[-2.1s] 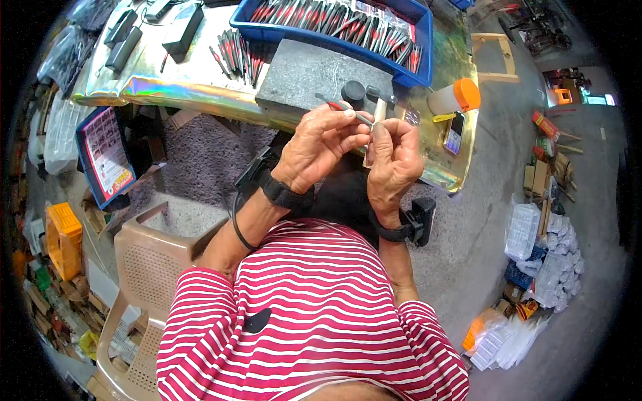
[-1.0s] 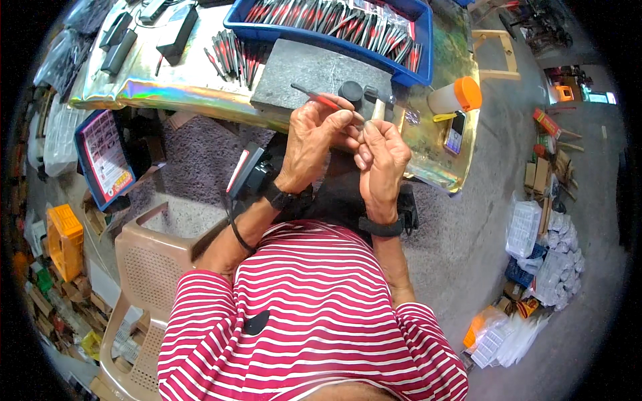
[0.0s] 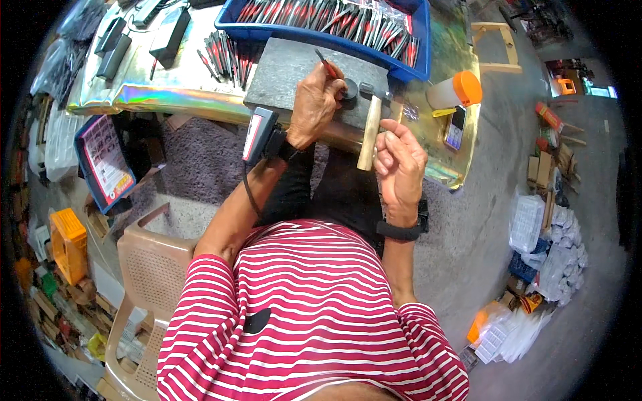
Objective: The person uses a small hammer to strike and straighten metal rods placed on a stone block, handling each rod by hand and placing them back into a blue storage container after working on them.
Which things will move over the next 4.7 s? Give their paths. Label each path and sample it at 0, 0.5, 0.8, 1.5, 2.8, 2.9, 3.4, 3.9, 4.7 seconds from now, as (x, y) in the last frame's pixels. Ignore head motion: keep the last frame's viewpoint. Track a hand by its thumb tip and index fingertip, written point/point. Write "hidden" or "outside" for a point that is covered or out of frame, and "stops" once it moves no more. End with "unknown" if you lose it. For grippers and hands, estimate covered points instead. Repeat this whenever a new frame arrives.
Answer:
red and black metal rod: (330, 69) (324, 68) (324, 67) (321, 69) (307, 69) (306, 70) (304, 71) (302, 71) (306, 75)
left hand: (342, 80)/(343, 78) (335, 78)/(337, 77) (335, 78)/(337, 77) (335, 80)/(336, 79) (323, 79)/(323, 77) unknown

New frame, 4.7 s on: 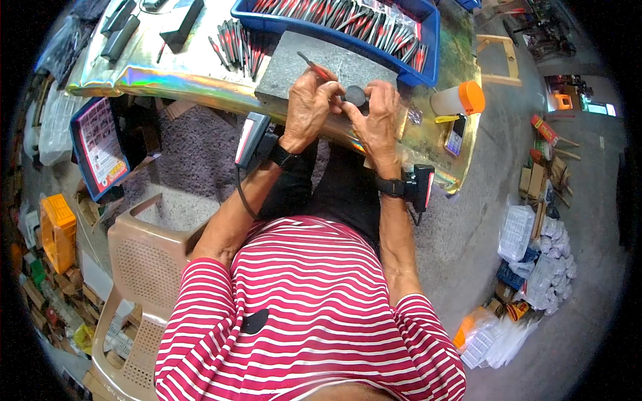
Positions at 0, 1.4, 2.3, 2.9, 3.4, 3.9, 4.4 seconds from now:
small wooden-handled hammer: (368, 161) (368, 161) (368, 161) (368, 161) (368, 161) (379, 125) (381, 126)
red and black metal rod: (320, 71) (329, 72) (340, 75) (341, 75) (348, 78) (368, 84) (368, 90)
left hand: (335, 83)/(336, 81) (338, 84)/(341, 83) (347, 88)/(348, 85) (347, 87)/(348, 83) (349, 87)/(349, 83) (356, 95)/(362, 87) (363, 105)/(362, 94)
right hand: (348, 107)/(366, 92) (349, 107)/(368, 93) (391, 138)/(397, 131) (392, 142)/(396, 136) (388, 142)/(391, 137) (382, 138)/(383, 143) (382, 135)/(369, 135)

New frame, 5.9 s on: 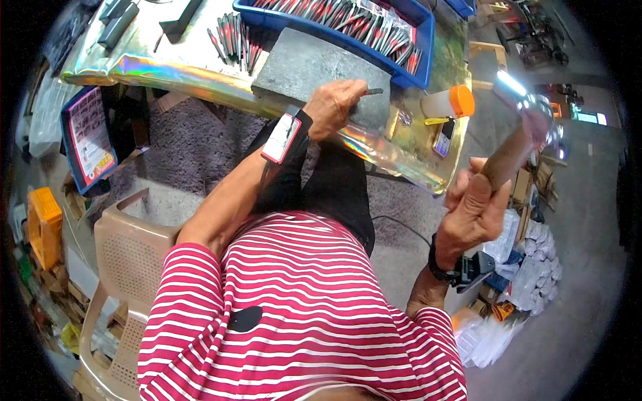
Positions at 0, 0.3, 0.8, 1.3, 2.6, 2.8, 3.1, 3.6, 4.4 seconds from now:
small wooden-handled hammer: (514, 150) (435, 123) (378, 126) (366, 130) (370, 134) stops
red and black metal rod: (364, 92) (363, 91) (353, 72) (365, 7) hidden hidden hidden hidden hidden
left hand: (357, 102)/(358, 93) (355, 99)/(358, 92) (350, 85)/(353, 75) (360, 31)/(357, 22) (257, 50)/(255, 38) (228, 64)/(226, 56) (211, 65)/(210, 55) (219, 48)/(211, 41) (213, 50)/(200, 35)
right hand: (459, 164)/(457, 159) (424, 146)/(422, 153) (382, 136)/(367, 144) (370, 139)/(353, 148) (405, 128)/(403, 133) (410, 128)/(409, 136) (407, 124)/(411, 133) (405, 124)/(411, 130) (410, 130)/(407, 131)

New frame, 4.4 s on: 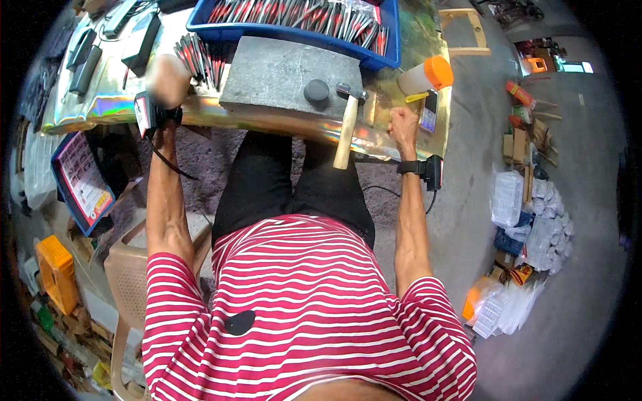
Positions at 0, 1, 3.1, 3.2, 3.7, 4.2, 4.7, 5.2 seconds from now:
red and black metal rod: hidden hidden (182, 87) (185, 87) (238, 78) (284, 93) (288, 100) (289, 104)
left hand: (180, 72)/(164, 61) (169, 80)/(167, 74) (194, 90)/(183, 84) (198, 90)/(187, 84) (250, 86)/(247, 74) (302, 92)/(294, 91) (301, 99)/(297, 101) (301, 103)/(294, 102)
right hand: (393, 111)/(390, 112) (387, 108)/(388, 108) (388, 113)/(391, 115) (388, 113)/(391, 114) (393, 114)/(393, 113) (337, 112)/(333, 114) (332, 114)/(328, 116) (330, 116)/(328, 118)

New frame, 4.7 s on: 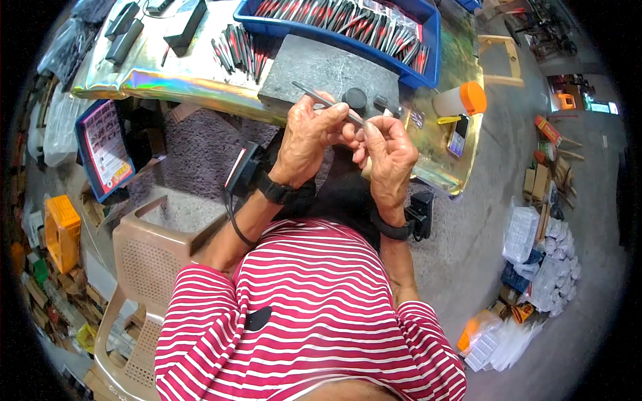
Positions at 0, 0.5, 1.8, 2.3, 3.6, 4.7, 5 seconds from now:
red and black metal rod: (329, 104) (329, 108) (324, 112) (324, 112) (321, 107) (337, 89) (340, 76)
left hand: (343, 105)/(338, 106) (342, 109)/(334, 107) (334, 113)/(328, 110) (332, 113)/(332, 111) (340, 118)/(338, 110) (348, 96)/(349, 95) (353, 88)/(351, 87)
right hand: (369, 124)/(365, 126) (367, 127)/(364, 128) (359, 127)/(355, 130) (358, 128)/(355, 129) (360, 129)/(358, 135) (361, 118)/(354, 106) (368, 122)/(363, 110)

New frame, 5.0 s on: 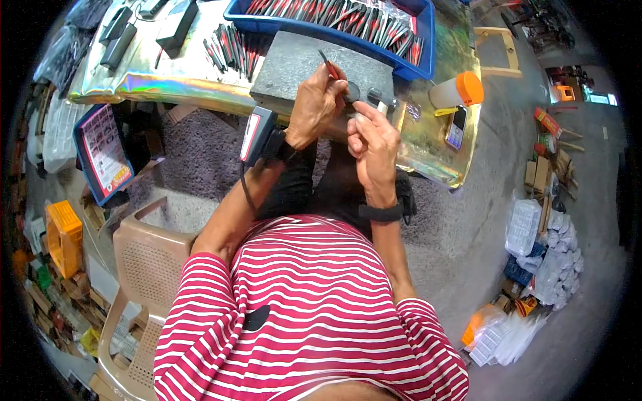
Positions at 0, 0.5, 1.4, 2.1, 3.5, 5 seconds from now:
small wooden-handled hammer: (382, 109) (382, 109) (382, 109) (398, 116) (402, 115) (367, 137)
red and black metal rod: (332, 70) (333, 68) (353, 77) (359, 83) (366, 87) hidden
left hand: (346, 82)/(344, 80) (345, 80)/(345, 79) (348, 91)/(351, 83) (356, 93)/(356, 89) (357, 95)/(360, 89) (287, 6)/outside
right hand: (362, 116)/(357, 104) (402, 136)/(397, 127) (382, 140)/(373, 143) (398, 128)/(387, 135) (399, 128)/(397, 138) (414, 129)/(411, 126)

